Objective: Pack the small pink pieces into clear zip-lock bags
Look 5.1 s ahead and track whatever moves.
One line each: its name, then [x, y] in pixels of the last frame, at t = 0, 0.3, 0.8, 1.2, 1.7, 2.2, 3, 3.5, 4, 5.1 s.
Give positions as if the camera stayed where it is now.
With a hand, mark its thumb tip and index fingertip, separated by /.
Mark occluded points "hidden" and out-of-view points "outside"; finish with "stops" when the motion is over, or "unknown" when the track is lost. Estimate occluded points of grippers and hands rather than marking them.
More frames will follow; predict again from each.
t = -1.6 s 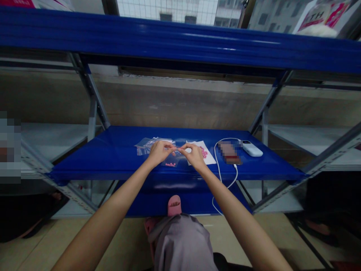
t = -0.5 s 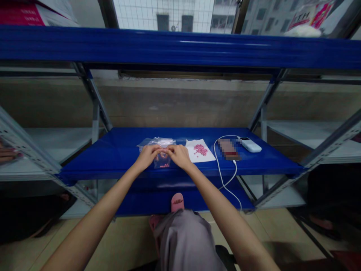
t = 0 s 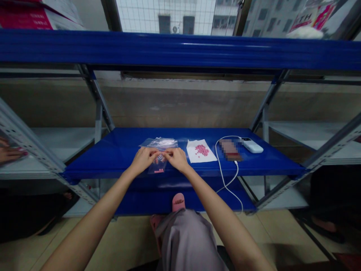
clear zip-lock bag with pink pieces: [159, 163] [154, 168] [134, 156] [135, 150] [129, 152] stops
clear zip-lock bag with pink pieces: hidden hidden hidden [174, 145] [173, 149] [170, 157] [172, 161] [173, 158] [175, 158] [182, 155]
left hand: [161, 153]/[161, 158] [155, 157]/[157, 160] [138, 145]/[142, 148] [136, 144]/[142, 140] [170, 150]/[169, 149] [170, 154]/[173, 155] [174, 154]/[171, 157] [176, 155]/[173, 156] [175, 157]/[174, 158] [180, 164]/[185, 148]
right hand: [162, 153]/[163, 159] [160, 157]/[157, 161] [157, 144]/[157, 141] [172, 148]/[172, 150] [172, 149]/[172, 151] [170, 157]/[171, 152] [171, 159]/[169, 157] [175, 156]/[174, 152] [175, 158]/[173, 157] [184, 158]/[184, 156]

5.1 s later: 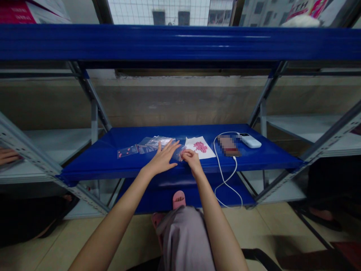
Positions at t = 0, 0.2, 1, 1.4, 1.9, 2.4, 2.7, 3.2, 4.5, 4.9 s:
clear zip-lock bag with pink pieces: [180, 153] [181, 152] [181, 159] [180, 162] [180, 163] [177, 156] [175, 153] stops
left hand: [179, 162]/[183, 145] [180, 161]/[186, 145] [182, 164]/[187, 152] [184, 168]/[187, 154] [184, 174]/[186, 156] [181, 166]/[180, 150] [181, 163]/[179, 148] [179, 162]/[177, 147] [181, 163]/[179, 148] [181, 163]/[180, 148]
right hand: [182, 156]/[182, 153] [182, 158]/[182, 155] [177, 158]/[181, 152] [177, 161]/[181, 152] [175, 162]/[178, 151] [182, 153]/[183, 147] [201, 153]/[202, 150] [199, 155]/[198, 153] [197, 147]/[195, 146] [195, 150]/[195, 149]

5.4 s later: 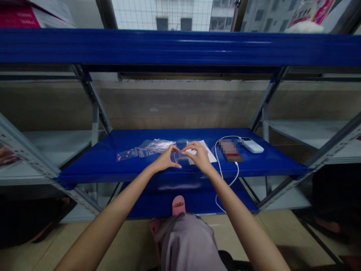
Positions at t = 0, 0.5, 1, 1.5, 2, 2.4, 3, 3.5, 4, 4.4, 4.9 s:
right hand: [182, 151]/[182, 151] [186, 148]/[184, 147] [199, 152]/[198, 151] [191, 148]/[190, 149] [180, 153]/[178, 152] [205, 154]/[204, 154] [204, 153]/[204, 154] [180, 153]/[180, 154] [197, 149]/[196, 149] [207, 155]/[207, 154] [204, 154]/[204, 154]

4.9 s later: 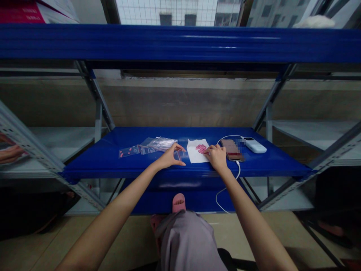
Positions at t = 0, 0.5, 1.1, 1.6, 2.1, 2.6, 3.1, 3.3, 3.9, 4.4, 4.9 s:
left hand: [185, 165]/[183, 150] [186, 166]/[183, 151] [188, 166]/[185, 150] [186, 165]/[184, 149] [185, 165]/[183, 150] [186, 165]/[183, 149] [185, 163]/[185, 151] [184, 158]/[184, 154] [181, 149]/[183, 149] stops
right hand: [205, 153]/[206, 153] [202, 149]/[202, 149] [188, 147]/[185, 148] [202, 151]/[202, 150] [203, 152]/[204, 151] [183, 149]/[183, 150] [181, 153]/[177, 146] [181, 153]/[178, 148] [181, 146]/[182, 147] stops

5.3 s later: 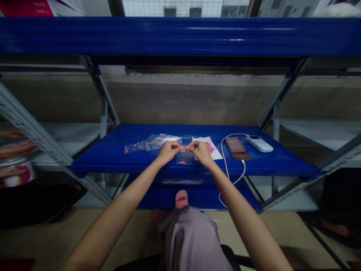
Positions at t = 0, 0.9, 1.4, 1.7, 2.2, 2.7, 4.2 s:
clear zip-lock bag with pink pieces: [184, 155] [183, 153] [180, 163] [172, 163] [135, 146] stops
empty clear zip-lock bag: hidden hidden hidden hidden hidden [183, 141] [175, 147]
left hand: [184, 148]/[183, 150] [185, 145]/[181, 147] [183, 153]/[181, 158] [174, 152]/[174, 159] [132, 142]/[133, 138] [131, 145]/[129, 136] [173, 145]/[173, 147]
right hand: [185, 147]/[187, 149] [187, 145]/[191, 148] [184, 150]/[185, 156] [180, 151]/[178, 151] [183, 151]/[180, 150] [183, 147]/[181, 149] [174, 142]/[172, 142]

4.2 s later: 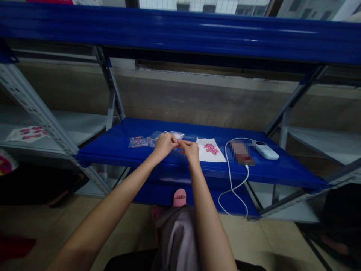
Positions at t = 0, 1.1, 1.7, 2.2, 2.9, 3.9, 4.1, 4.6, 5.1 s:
empty clear zip-lock bag: [179, 146] [189, 149] [191, 145] [190, 144] [190, 142] [191, 146] [191, 146] [193, 150] [191, 156]
left hand: [178, 143]/[178, 146] [190, 153]/[184, 152] [188, 148]/[188, 152] [188, 148]/[187, 149] [189, 149]/[189, 152] [187, 149]/[187, 151] [190, 151]/[188, 153] [194, 156]/[196, 156] [194, 168]/[201, 152]
right hand: [178, 141]/[177, 140] [191, 147]/[187, 149] [193, 148]/[189, 149] [190, 147]/[187, 147] [190, 148]/[187, 148] [194, 150]/[191, 152] [192, 151]/[190, 150] [194, 154]/[192, 152] [191, 156]/[189, 152]

